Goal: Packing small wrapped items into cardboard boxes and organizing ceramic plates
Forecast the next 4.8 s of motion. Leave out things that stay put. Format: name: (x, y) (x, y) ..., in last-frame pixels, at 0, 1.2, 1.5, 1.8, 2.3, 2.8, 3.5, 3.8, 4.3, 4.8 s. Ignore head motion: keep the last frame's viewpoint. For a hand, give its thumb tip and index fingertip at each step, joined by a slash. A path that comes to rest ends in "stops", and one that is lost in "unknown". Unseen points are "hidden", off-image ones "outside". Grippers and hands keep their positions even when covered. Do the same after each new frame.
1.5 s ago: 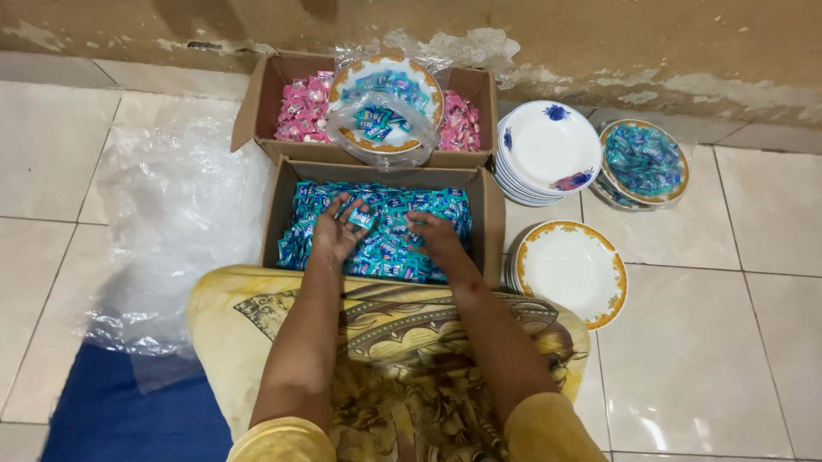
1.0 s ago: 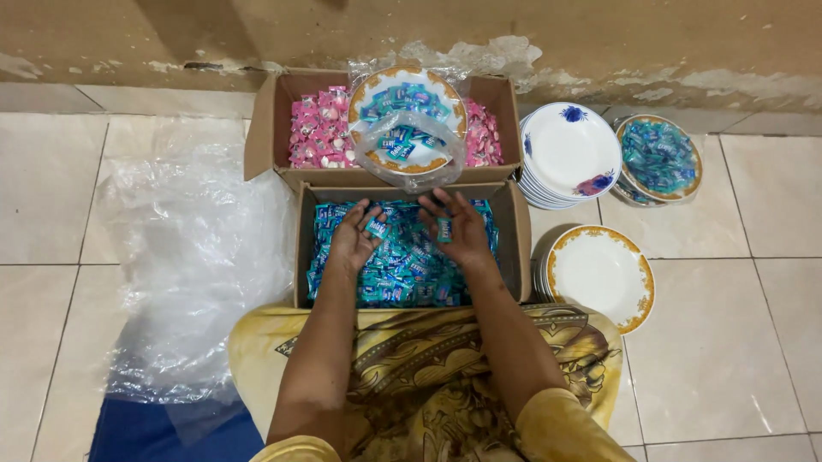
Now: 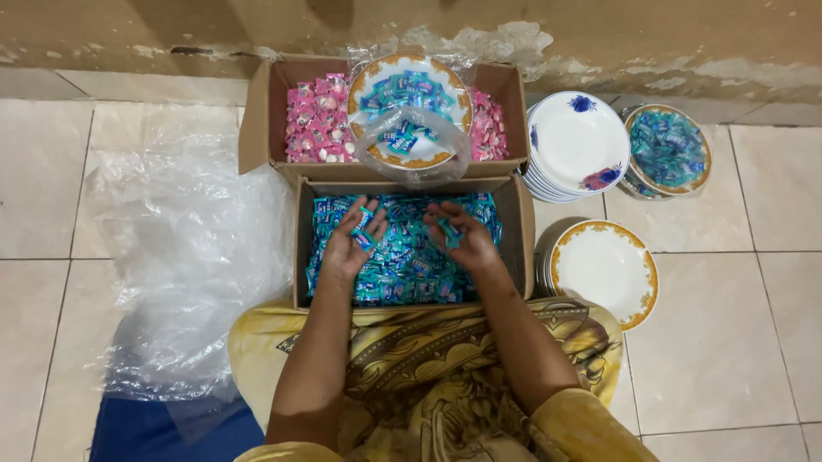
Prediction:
bunch of blue wrapped candies: (363, 231) (399, 178) (407, 145) stops
bunch of blue wrapped candies: (450, 232) (449, 176) (429, 140) stops
bunch of blue wrapped candies: hidden hidden hidden hidden (445, 239) (445, 228) (437, 244) (445, 229) (434, 230) (423, 243)
left hand: (364, 216)/(365, 200) (394, 158)/(398, 151) (387, 144)/(395, 132) (393, 235)/(391, 217) (393, 236)/(391, 236) (368, 218)/(382, 213) (405, 239)/(402, 235) (374, 220)/(371, 216) (400, 249)/(391, 226) (390, 243)/(386, 238)
right hand: (450, 222)/(444, 206) (454, 158)/(445, 155) (453, 122)/(450, 122) (440, 234)/(439, 221) (427, 236)/(428, 233) (479, 199)/(443, 201) (422, 244)/(426, 237) (448, 223)/(440, 207) (415, 232)/(422, 223) (412, 251)/(412, 244)

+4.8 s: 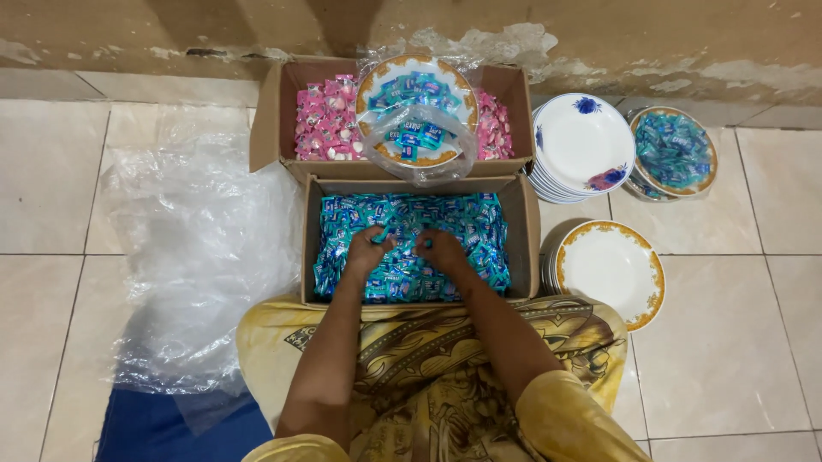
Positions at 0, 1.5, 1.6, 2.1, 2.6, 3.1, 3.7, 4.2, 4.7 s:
bunch of blue wrapped candies: (380, 236) (381, 223) (386, 195) hidden hidden hidden hidden hidden hidden
bunch of blue wrapped candies: (426, 243) (450, 227) (450, 202) hidden hidden hidden hidden hidden hidden
left hand: (393, 242)/(389, 237) (372, 213)/(377, 206) (381, 182)/(387, 180) (381, 193)/(384, 185) (395, 233)/(393, 225) (396, 237)/(391, 235) (381, 219)/(383, 208) (395, 241)/(389, 233) (366, 208)/(374, 202)
right hand: (415, 250)/(415, 243) (460, 212)/(447, 209) (459, 184)/(446, 180) (451, 187)/(445, 179) (422, 234)/(423, 225) (431, 218)/(436, 224) (484, 194)/(446, 196) (423, 244)/(430, 233) (465, 197)/(446, 207)

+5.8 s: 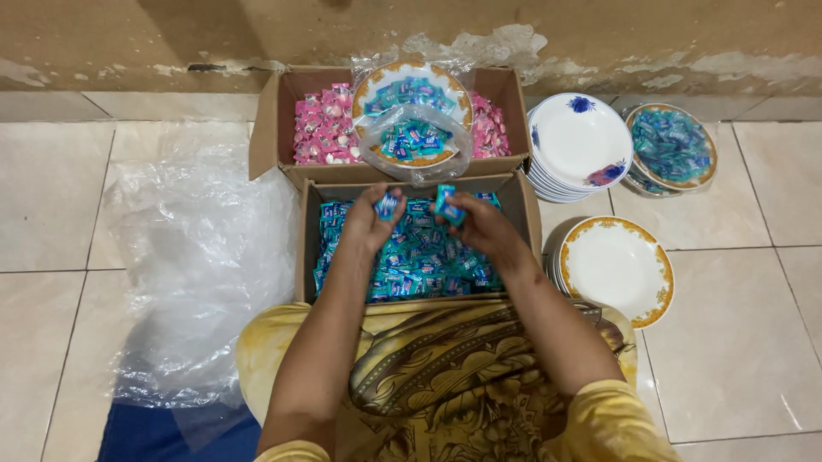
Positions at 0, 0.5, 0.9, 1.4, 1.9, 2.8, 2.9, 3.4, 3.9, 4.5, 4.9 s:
bunch of blue wrapped candies: hidden hidden hidden hidden hidden (362, 228) (374, 232) (380, 235) (381, 235) (386, 238) (395, 180)
bunch of blue wrapped candies: hidden hidden hidden hidden hidden (457, 225) (456, 225) (453, 227) (451, 228) (445, 232) (444, 175)
left hand: (384, 189)/(382, 186) (395, 195)/(400, 192) (391, 238)/(401, 231) (385, 238)/(395, 232) (387, 227)/(395, 219) (369, 219)/(371, 213) (392, 225)/(386, 221) (392, 237)/(388, 234) (377, 223)/(384, 214) (392, 226)/(385, 223) (396, 160)/(397, 160)
right hand: (442, 196)/(450, 199) (398, 163)/(395, 153) (398, 148)/(406, 147) (398, 150)/(406, 152) (438, 214)/(427, 210) (455, 203)/(445, 204) (435, 225)/(436, 222) (427, 229)/(432, 227) (446, 207)/(438, 204) (439, 212)/(434, 220) (452, 151)/(434, 150)

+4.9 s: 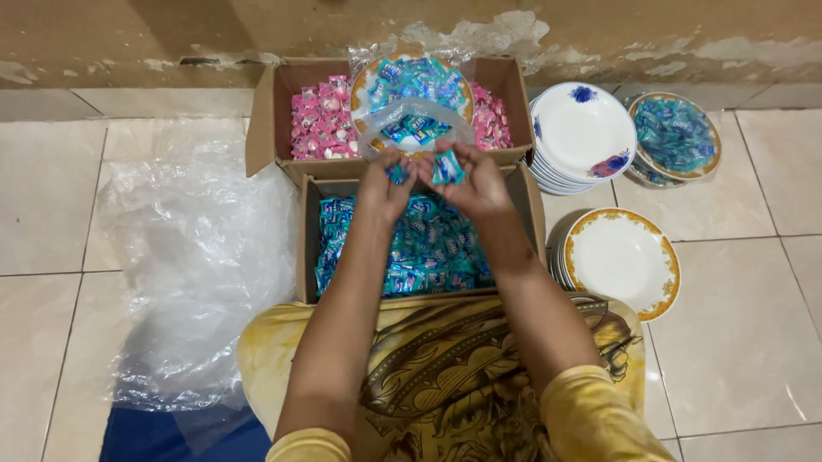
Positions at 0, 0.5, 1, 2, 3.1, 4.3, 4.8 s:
bunch of blue wrapped candies: hidden hidden (390, 236) (389, 232) (377, 221) (405, 126) hidden
bunch of blue wrapped candies: hidden hidden (436, 227) (442, 222) (455, 210) (436, 125) hidden
left hand: (397, 154)/(398, 153) (378, 204)/(389, 190) (396, 236)/(402, 237) (401, 235)/(394, 223) (367, 202)/(381, 196) (403, 103)/(406, 105) (411, 237)/(409, 219)
right hand: (454, 143)/(436, 143) (445, 188)/(438, 182) (427, 229)/(427, 219) (430, 218)/(436, 210) (462, 200)/(447, 191) (450, 98)/(449, 110) (424, 238)/(428, 210)

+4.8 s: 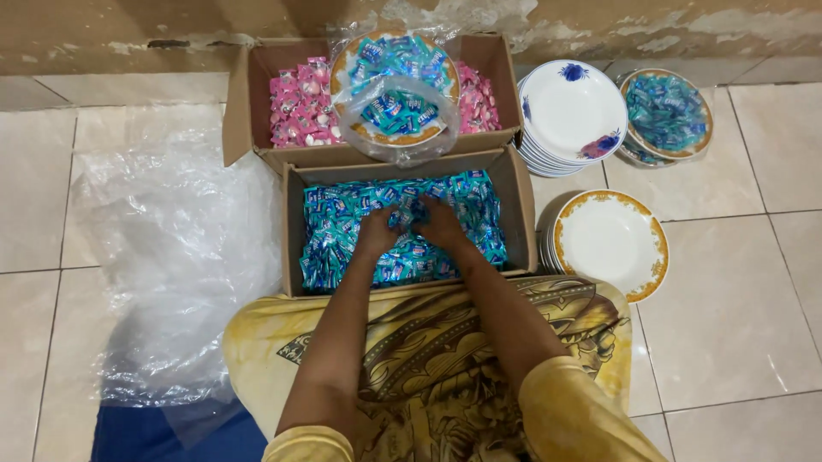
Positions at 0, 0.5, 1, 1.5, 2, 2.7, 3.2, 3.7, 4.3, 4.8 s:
bunch of blue wrapped candies: hidden (377, 208) (381, 221) (372, 219) (382, 226) (380, 213) hidden hidden hidden hidden
bunch of blue wrapped candies: hidden (430, 215) (429, 216) (447, 211) (418, 224) (432, 213) hidden hidden hidden hidden
bunch of blue wrapped candies: hidden hidden hidden hidden hidden hidden hidden hidden (359, 213) (390, 218)
bunch of blue wrapped candies: hidden hidden hidden hidden hidden hidden hidden hidden (455, 200) (429, 217)
left hand: (401, 224)/(398, 206) (379, 212)/(383, 204) (397, 224)/(397, 213) (378, 209)/(368, 205) (397, 232)/(391, 220) (385, 203)/(382, 199) (368, 147)/(377, 138) (400, 228)/(398, 219) (352, 201)/(359, 188) (400, 217)/(389, 210)
right hand: (413, 225)/(417, 196) (424, 199)/(430, 202) (417, 219)/(420, 211) (441, 197)/(439, 194) (402, 231)/(411, 219) (430, 195)/(422, 190) (443, 125)/(437, 110) (426, 224)/(424, 215) (455, 184)/(443, 177) (427, 216)/(420, 210)

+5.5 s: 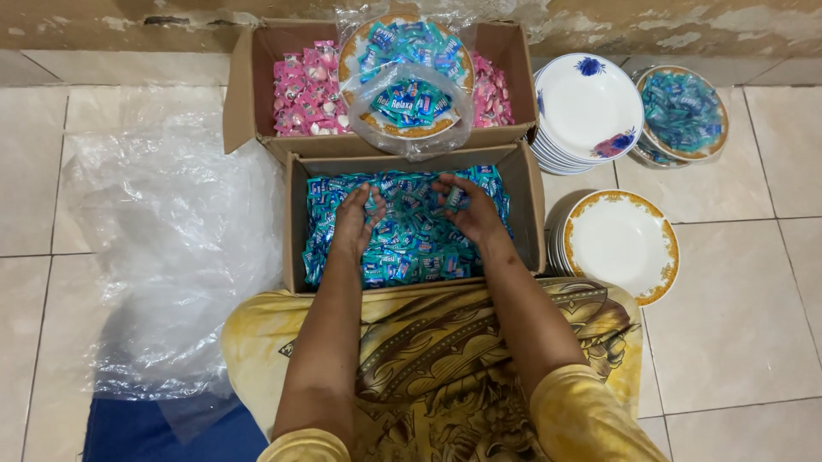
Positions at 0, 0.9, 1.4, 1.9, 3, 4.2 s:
bunch of blue wrapped candies: (371, 205) (386, 194) hidden hidden hidden hidden
left hand: (365, 185)/(376, 188) (381, 173)/(394, 173) (377, 157)/(380, 144) (385, 207)/(392, 198) (396, 225)/(396, 216) (399, 235)/(388, 224)
right hand: (455, 178)/(442, 175) (458, 172)/(436, 175) (410, 129)/(399, 109) (406, 124)/(402, 125) (431, 218)/(425, 211) (422, 228)/(428, 222)

